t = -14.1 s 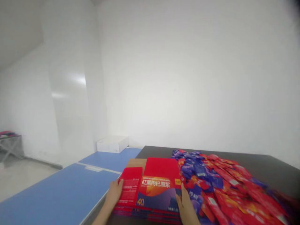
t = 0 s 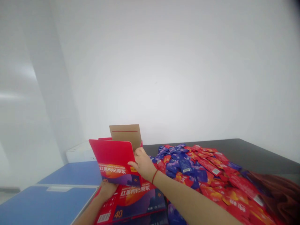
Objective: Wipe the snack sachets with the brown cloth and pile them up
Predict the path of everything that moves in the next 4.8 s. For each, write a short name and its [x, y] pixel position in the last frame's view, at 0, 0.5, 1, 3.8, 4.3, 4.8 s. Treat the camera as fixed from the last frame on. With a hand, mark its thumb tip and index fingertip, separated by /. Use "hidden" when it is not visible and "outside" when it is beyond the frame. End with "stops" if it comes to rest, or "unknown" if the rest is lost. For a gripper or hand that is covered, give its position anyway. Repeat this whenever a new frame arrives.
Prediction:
red cardboard box: [120, 159] [121, 156] [110, 157] hidden hidden [129, 167]
right hand: [127, 163]/[131, 163] [127, 161]/[132, 160] [117, 162]/[122, 161] unknown

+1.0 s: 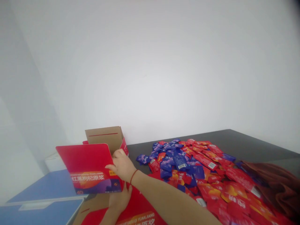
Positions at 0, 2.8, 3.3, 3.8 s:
red cardboard box: [95, 164] hidden hidden [116, 176]

